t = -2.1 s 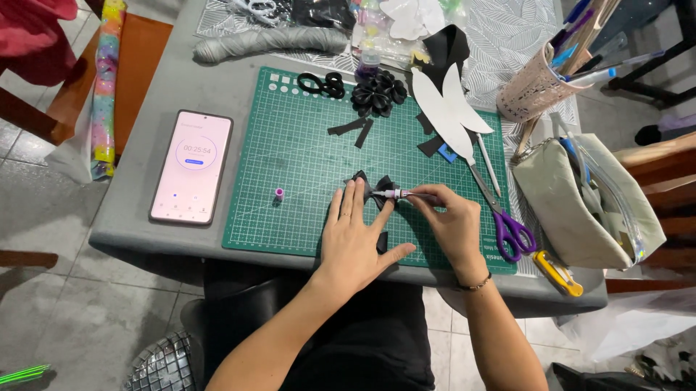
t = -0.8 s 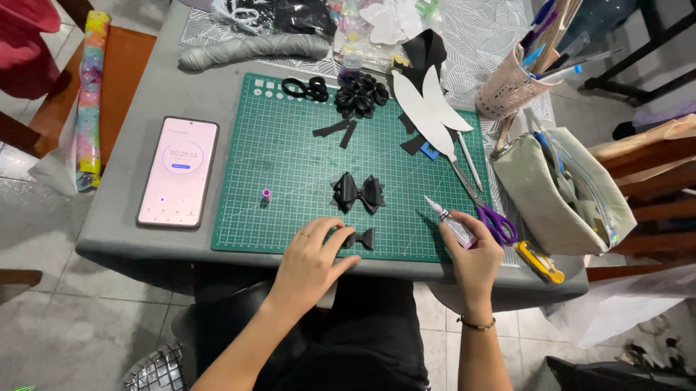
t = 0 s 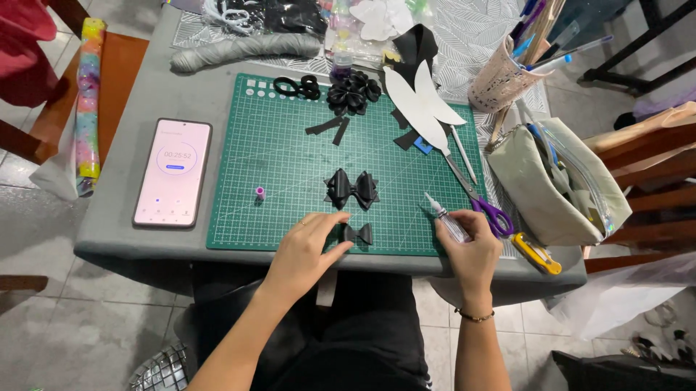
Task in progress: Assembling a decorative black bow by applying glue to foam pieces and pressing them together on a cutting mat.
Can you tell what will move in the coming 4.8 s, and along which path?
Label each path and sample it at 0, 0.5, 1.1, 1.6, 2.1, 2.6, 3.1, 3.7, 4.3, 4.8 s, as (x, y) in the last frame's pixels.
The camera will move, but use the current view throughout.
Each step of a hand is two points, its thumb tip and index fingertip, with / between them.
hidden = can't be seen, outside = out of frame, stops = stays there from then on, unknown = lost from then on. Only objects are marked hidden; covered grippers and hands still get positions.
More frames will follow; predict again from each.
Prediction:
small black foam bow: (356, 234) (358, 217) (355, 185) (351, 188) stops
left hand: (349, 245)/(349, 219) (355, 226)/(356, 211) (349, 181)/(345, 190) (344, 185)/(337, 193) (342, 186)/(334, 196) (345, 186)/(336, 196) (342, 182)/(334, 196) (338, 183)/(334, 201) (344, 183)/(334, 198) (342, 185)/(330, 188)
right hand: (437, 221)/(452, 215) (395, 231)/(413, 200) (362, 179)/(367, 170) (357, 186)/(363, 173) (357, 188)/(364, 170) (356, 187)/(364, 170) (357, 186)/(365, 170) (356, 185)/(366, 171) (357, 185)/(366, 172) (357, 186)/(369, 176)

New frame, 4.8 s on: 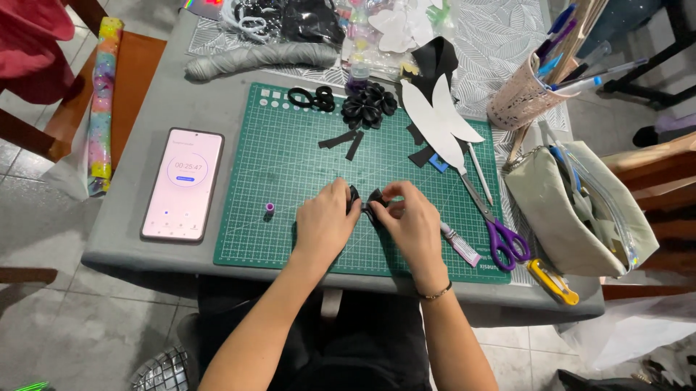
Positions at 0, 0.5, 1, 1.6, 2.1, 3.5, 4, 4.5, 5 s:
large black layered foam bow: (364, 204) (365, 202) (368, 204) (366, 206) (365, 207) (364, 214) (365, 215) (368, 229) (369, 232)
left hand: (357, 203)/(345, 206) (360, 229)/(366, 205) (358, 238)/(365, 206) (358, 237)/(363, 206) (358, 234)/(365, 200) (348, 229)/(333, 234) (358, 229)/(342, 175) (359, 223)/(339, 183) (346, 258)/(331, 265)
right hand: (373, 205)/(385, 196) (376, 214)/(374, 205) (374, 236)/(370, 206) (385, 233)/(379, 207) (385, 236)/(376, 209) (416, 212)/(409, 198) (380, 246)/(379, 192) (383, 233)/(412, 177) (425, 190)/(421, 175)

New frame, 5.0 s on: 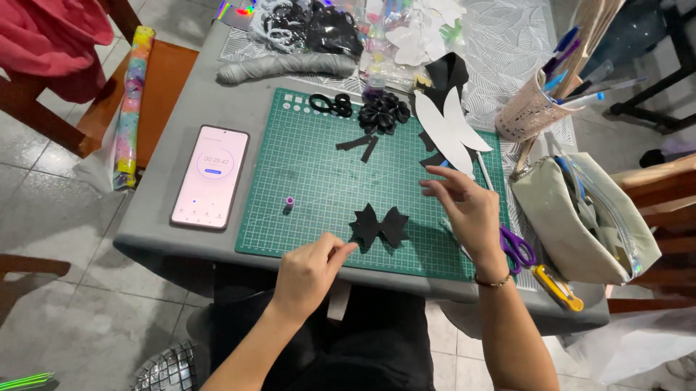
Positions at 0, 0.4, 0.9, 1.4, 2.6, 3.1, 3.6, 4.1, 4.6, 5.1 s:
small glue tube: (458, 241) (458, 241) (434, 237) (407, 239) (397, 232) (389, 235) (395, 240) (424, 208) (416, 215) (404, 212)
left hand: (354, 249)/(339, 256) (325, 284)/(300, 304) (361, 256)/(363, 230) (371, 239)/(371, 210) (370, 238)/(368, 211) (371, 237)/(367, 209) (372, 238)/(367, 211) (366, 253)/(364, 227) (405, 277)/(391, 227) (404, 277)/(390, 227)
right hand: (429, 184)/(426, 170) (460, 240)/(477, 210) (427, 240)/(440, 220) (397, 240)/(412, 229) (408, 241)/(405, 244) (396, 255)/(399, 259) (406, 262)/(408, 265) (455, 210)/(438, 205) (440, 203)/(435, 201) (425, 199)/(424, 198)

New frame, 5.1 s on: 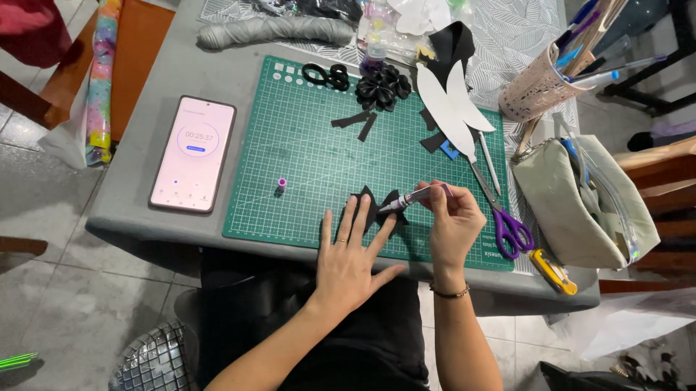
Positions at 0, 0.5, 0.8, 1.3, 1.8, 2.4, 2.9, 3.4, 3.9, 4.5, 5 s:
small glue tube: (411, 199) (410, 198) (411, 202) (441, 191) (455, 186) stops
black hair tie: (315, 74) (315, 74) (315, 74) (315, 74) (315, 73) (337, 57) (409, 158) (384, 202) stops
left hand: (408, 266)/(397, 214) (408, 264)/(397, 214) (408, 264)/(398, 215) (407, 265)/(399, 217) (311, 60)/(311, 57) (330, 49)/(325, 50) (396, 158)/(394, 155) (373, 206)/(369, 200) (369, 208)/(367, 203) (379, 201)/(377, 213) (378, 210)/(381, 210)
right hand: (435, 185)/(433, 185) (431, 185)/(430, 184) (424, 191)/(427, 191) (471, 177)/(478, 165) (470, 193)/(470, 174) (481, 185)/(485, 173) (411, 161)/(436, 131) (394, 205)/(404, 188) (390, 207)/(394, 193) (387, 210)/(393, 189) (391, 206)/(400, 188)

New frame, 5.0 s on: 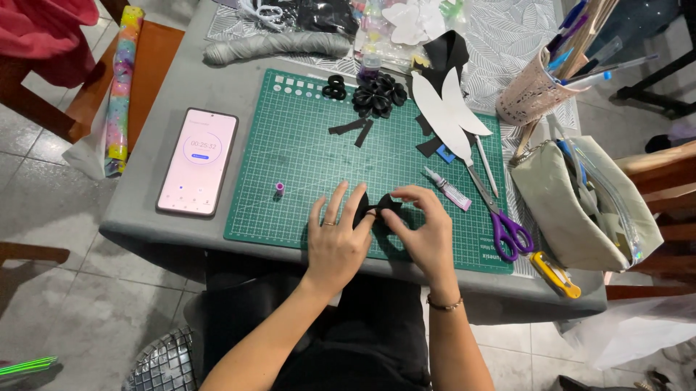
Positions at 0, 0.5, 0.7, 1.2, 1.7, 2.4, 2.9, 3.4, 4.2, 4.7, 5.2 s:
right hand: (382, 212)/(392, 195) (434, 214)/(431, 219) (439, 220)/(437, 224) (450, 224)/(442, 226) (471, 223)/(458, 226) (463, 222)/(449, 231) (486, 229)/(480, 237) (488, 224)/(472, 231) (470, 234)/(464, 235) (462, 237)/(460, 243) (461, 239)/(460, 236)

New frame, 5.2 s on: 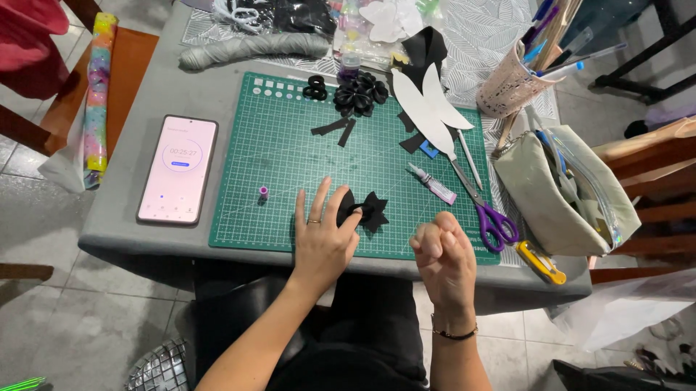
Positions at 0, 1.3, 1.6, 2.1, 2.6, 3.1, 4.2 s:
left hand: (349, 222)/(358, 214) (350, 225)/(356, 213) (351, 226)/(356, 213) (350, 226)/(357, 213) (352, 226)/(358, 213) (355, 230)/(357, 212) (361, 229)/(358, 210)
right hand: (448, 234)/(447, 231) (373, 235)/(366, 219) (373, 238)/(368, 220) (375, 239)/(370, 221) (374, 239)/(368, 220) (373, 238)/(368, 219) (377, 229)/(369, 209)

